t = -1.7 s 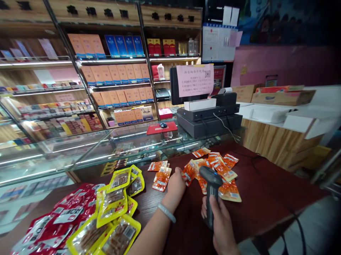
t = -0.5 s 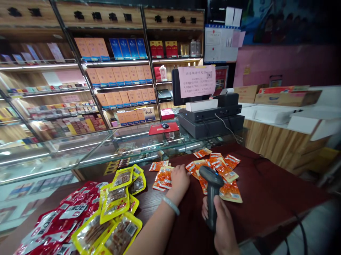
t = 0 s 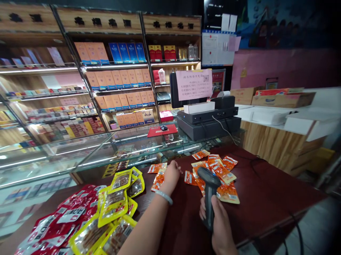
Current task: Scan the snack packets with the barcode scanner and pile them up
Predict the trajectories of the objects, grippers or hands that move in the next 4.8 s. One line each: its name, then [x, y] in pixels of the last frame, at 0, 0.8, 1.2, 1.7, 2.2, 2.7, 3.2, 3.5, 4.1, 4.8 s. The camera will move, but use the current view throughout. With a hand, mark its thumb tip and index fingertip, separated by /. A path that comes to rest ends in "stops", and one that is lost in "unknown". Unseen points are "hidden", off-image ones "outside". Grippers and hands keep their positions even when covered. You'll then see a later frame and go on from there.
gray barcode scanner: [210, 188] [199, 190] [194, 192] [206, 190] [207, 188] [198, 192] [195, 193] [197, 191] [219, 197] [217, 198]
orange snack packet: [191, 178] [176, 175] [159, 173] [157, 171] [157, 171] [157, 171] hidden hidden hidden hidden
orange snack packet: hidden [196, 168] [196, 168] [196, 168] [197, 163] [181, 180] [150, 175] [149, 194] stops
left hand: [180, 168]/[180, 167] [167, 173]/[166, 172] [160, 175]/[157, 172] [189, 176]/[186, 174] [191, 171]/[189, 170] [183, 190]/[179, 183] [152, 176]/[140, 172] [172, 183]/[167, 173] [201, 184]/[197, 184] [191, 189]/[182, 173]
right hand: [213, 195]/[206, 202] [203, 197]/[199, 206] [198, 199]/[195, 207] [210, 195]/[203, 203] [211, 194]/[203, 200] [203, 200]/[197, 212] [201, 200]/[197, 212] [202, 198]/[198, 210] [223, 206]/[217, 211] [221, 206]/[217, 216]

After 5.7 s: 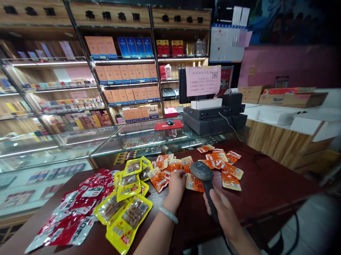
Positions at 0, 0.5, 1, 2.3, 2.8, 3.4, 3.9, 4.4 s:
gray barcode scanner: [206, 182] [223, 188] [228, 192] [221, 193] [232, 194] [214, 193] [230, 195] [257, 197]
orange snack packet: [194, 183] [206, 185] [196, 179] [172, 172] [178, 187] stops
orange snack packet: [187, 164] [187, 164] [204, 167] hidden hidden hidden hidden hidden
orange snack packet: hidden [206, 164] [206, 164] [206, 164] [206, 165] [196, 162] [171, 168] [171, 168]
left hand: [186, 176]/[187, 173] [201, 186]/[195, 178] [191, 174]/[190, 174] [187, 179]/[187, 171] [204, 167]/[201, 162] [191, 162]/[190, 164] [209, 166]/[205, 164] [234, 170]/[230, 162]
right hand: [210, 188]/[205, 193] [227, 195]/[223, 202] [233, 202]/[226, 200] [231, 199]/[221, 196] [242, 203]/[233, 200] [223, 199]/[212, 195] [243, 203]/[231, 197] [268, 207]/[254, 201]

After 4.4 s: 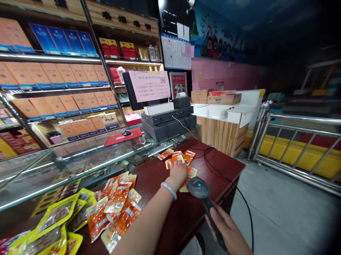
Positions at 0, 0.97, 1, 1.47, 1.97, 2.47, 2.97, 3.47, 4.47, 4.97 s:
gray barcode scanner: [204, 198] [171, 206] [170, 206] [196, 205] [200, 202] [204, 199] [172, 207] [173, 196] [181, 188] [153, 200]
orange snack packet: [189, 171] [139, 185] [131, 185] [119, 198] [119, 198] [119, 198] [119, 198] hidden hidden hidden
orange snack packet: [184, 185] [184, 185] [184, 185] [185, 179] [194, 208] [177, 189] [155, 194] hidden hidden hidden
orange snack packet: hidden [172, 163] [172, 163] [172, 163] [172, 163] [172, 163] [172, 163] [172, 163] [160, 176] [128, 194]
left hand: [190, 173]/[186, 165] [136, 188]/[131, 182] [130, 188]/[125, 182] [184, 182]/[182, 174] [171, 177]/[168, 172] [180, 194]/[171, 186] [156, 197]/[150, 191] [145, 180]/[139, 173] [159, 188]/[153, 175] [128, 210]/[122, 193]
right hand: [211, 207]/[204, 202] [176, 213]/[171, 205] [176, 214]/[171, 206] [203, 216]/[196, 207] unknown

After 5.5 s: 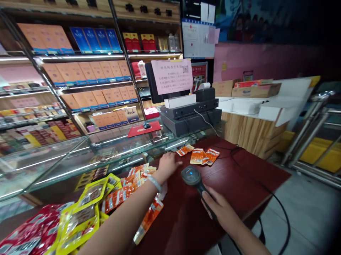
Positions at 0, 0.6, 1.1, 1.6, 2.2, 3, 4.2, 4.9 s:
gray barcode scanner: [197, 185] [203, 179] [193, 181] [193, 182] [215, 174] [156, 201] [219, 173] [171, 197]
orange snack packet: [185, 150] [184, 150] [175, 168] hidden hidden hidden hidden hidden
orange snack packet: [205, 159] [205, 159] [205, 159] [205, 159] [205, 159] [205, 159] [205, 152] [154, 183]
left hand: [180, 162]/[176, 156] [183, 157]/[177, 151] [174, 179]/[169, 169] [171, 171]/[167, 164] [195, 160]/[190, 157] unknown
right hand: [202, 191]/[196, 186] [209, 184]/[202, 183] [198, 187]/[192, 187] [196, 186]/[190, 183] [218, 176]/[212, 177] [162, 207]/[156, 203] [225, 178]/[217, 176] [177, 204]/[170, 199]

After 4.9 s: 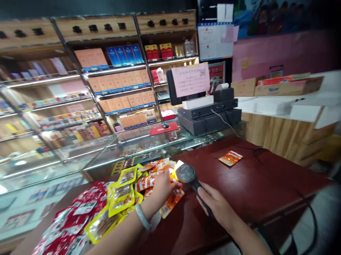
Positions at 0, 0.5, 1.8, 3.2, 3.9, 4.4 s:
gray barcode scanner: [192, 182] [204, 184] [206, 195] [188, 211] [203, 187] [221, 185]
orange snack packet: [176, 172] [168, 166] hidden hidden hidden hidden
orange snack packet: hidden hidden hidden [153, 197] [171, 171] [190, 166]
left hand: [179, 183]/[173, 176] [173, 179]/[170, 169] unknown
right hand: [198, 187]/[191, 185] [210, 189]/[203, 184] [215, 203]/[205, 193] [194, 214]/[189, 223] [208, 193]/[205, 200] [225, 192]/[220, 191]

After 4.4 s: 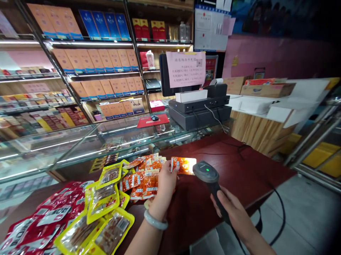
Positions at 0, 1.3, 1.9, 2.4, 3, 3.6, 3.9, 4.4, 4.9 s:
gray barcode scanner: [212, 183] [190, 181] [187, 183] [187, 183] [189, 183] [191, 183] [190, 182] stops
orange snack packet: [183, 166] [191, 151] stops
orange snack packet: hidden hidden [172, 160] [204, 164] stops
orange snack packet: hidden hidden hidden [157, 166] [164, 166] [186, 155] [191, 147] stops
right hand: [216, 190]/[210, 187] [195, 186]/[191, 198] [192, 190]/[188, 200] [191, 190]/[188, 199] [194, 190]/[189, 199] [196, 189]/[190, 198] [196, 188]/[190, 193] [194, 189]/[189, 196] [194, 190]/[189, 200]

